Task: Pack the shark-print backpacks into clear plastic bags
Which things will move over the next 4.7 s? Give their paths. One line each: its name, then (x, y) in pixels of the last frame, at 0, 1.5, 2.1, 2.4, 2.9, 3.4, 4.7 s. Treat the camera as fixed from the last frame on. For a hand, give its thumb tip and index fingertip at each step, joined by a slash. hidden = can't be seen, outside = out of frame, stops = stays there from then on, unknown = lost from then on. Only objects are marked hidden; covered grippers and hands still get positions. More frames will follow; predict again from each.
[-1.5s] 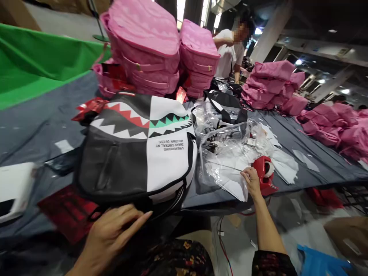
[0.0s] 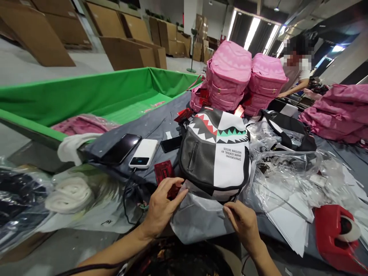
black and white shark-print backpack: (216, 156) (215, 156) (214, 155) (216, 155) (218, 145) (216, 153) (214, 158)
translucent white wrapping sheet: (201, 217) (214, 209) (210, 208) (217, 203) (227, 168) (215, 193) (217, 208)
left hand: (186, 191)/(185, 186) (202, 213)/(211, 210) (202, 209)/(201, 208) (199, 198)/(201, 198) (210, 158)/(204, 166) (191, 190)/(198, 193) (203, 205)/(202, 210)
right hand: (227, 206)/(224, 208) (225, 213)/(226, 203) (224, 210)/(224, 205) (230, 213)/(235, 203) (242, 183)/(246, 181) (240, 203)/(234, 204) (224, 197)/(225, 198)

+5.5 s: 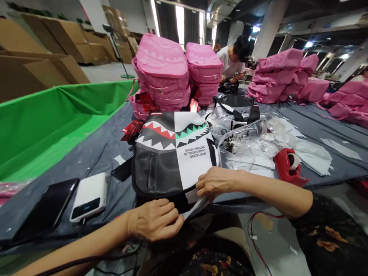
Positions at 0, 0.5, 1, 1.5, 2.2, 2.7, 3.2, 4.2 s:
black and white shark-print backpack: (174, 156) (175, 159) (177, 156) (177, 158) (182, 154) (176, 151) (178, 154) (186, 152)
translucent white wrapping sheet: (194, 209) (188, 217) (204, 203) (195, 213) (212, 186) (218, 188) (219, 189) (216, 193)
left hand: (178, 218)/(181, 220) (179, 235)/(188, 232) (201, 208)/(193, 223) (184, 215)/(189, 213) (216, 191)/(210, 206) (214, 201)/(211, 208) (212, 204)/(212, 203) (220, 215)/(213, 205)
right hand: (203, 200)/(205, 195) (217, 200)/(214, 202) (214, 182)/(212, 190) (194, 213)/(200, 205) (209, 190)/(207, 186) (289, 176)/(285, 175) (298, 168)/(300, 177) (215, 204)/(215, 209)

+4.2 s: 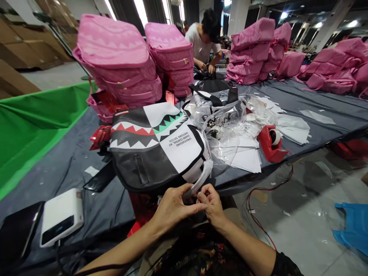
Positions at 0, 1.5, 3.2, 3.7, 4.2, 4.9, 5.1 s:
black and white shark-print backpack: (158, 147) (159, 148) hidden hidden (133, 152) stops
translucent white wrapping sheet: (200, 182) (205, 173) hidden hidden (115, 214) stops
translucent white wrapping sheet: hidden hidden hidden (241, 160) (242, 159) (217, 196) (208, 217)
left hand: (205, 201)/(199, 193) (188, 202)/(201, 188) unknown
right hand: (199, 192)/(202, 196) (212, 186)/(209, 177) (177, 215)/(168, 205) (240, 155)/(244, 155) (239, 152)/(245, 155) (211, 187)/(217, 183) (195, 205)/(204, 202)

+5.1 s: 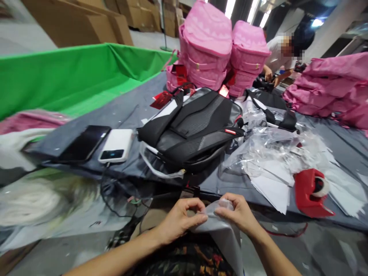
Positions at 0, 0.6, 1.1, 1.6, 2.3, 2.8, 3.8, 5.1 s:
translucent white wrapping sheet: (221, 228) (227, 209) (204, 201) (195, 192) (180, 191) (185, 207) (183, 199) hidden
left hand: (207, 215)/(202, 217) (192, 178)/(192, 190) (197, 194)/(201, 198) (183, 180)/(187, 177) (185, 174)/(187, 178) (186, 177)/(187, 176) (182, 180)/(184, 176) unknown
right hand: (216, 208)/(221, 209) (225, 187)/(224, 194) (191, 171)/(195, 178) (191, 176)/(192, 174) (183, 175)/(182, 181) (186, 187)/(183, 182) (189, 174)/(189, 180) (226, 176)/(226, 174)

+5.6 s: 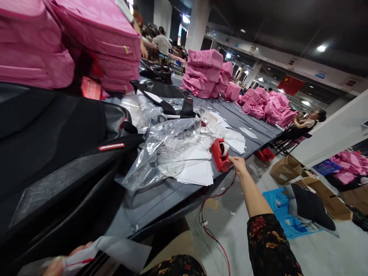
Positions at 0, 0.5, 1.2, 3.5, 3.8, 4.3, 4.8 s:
black and white shark-print backpack: (57, 172) (57, 172) (57, 172) hidden (54, 195) (73, 189) (88, 187)
translucent white wrapping sheet: hidden (96, 261) (76, 275) hidden hidden hidden hidden
right hand: (227, 153)/(229, 160) (216, 162)/(222, 173) (58, 247)/(66, 249) (17, 204)/(2, 197) outside outside (81, 198)/(62, 200)

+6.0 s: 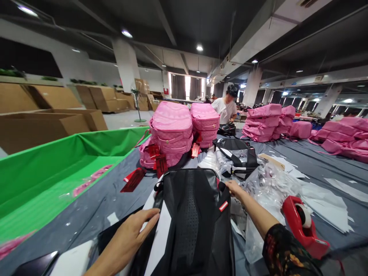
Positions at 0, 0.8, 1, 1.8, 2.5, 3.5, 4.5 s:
black and white shark-print backpack: (190, 222) (184, 218) (186, 219) (188, 216) (186, 217) (183, 211) (186, 218)
left hand: (157, 218)/(160, 215) (213, 247)/(215, 253) (195, 270)/outside (177, 183)/(174, 175) (171, 192)/(173, 186) (156, 181)/(158, 178) (159, 185)/(163, 180)
right hand: (220, 177)/(226, 183) (210, 164)/(212, 166) (195, 175)/(200, 170) (195, 185)/(197, 173) (208, 174)/(203, 179) (167, 178)/(164, 181) (162, 178)/(163, 181)

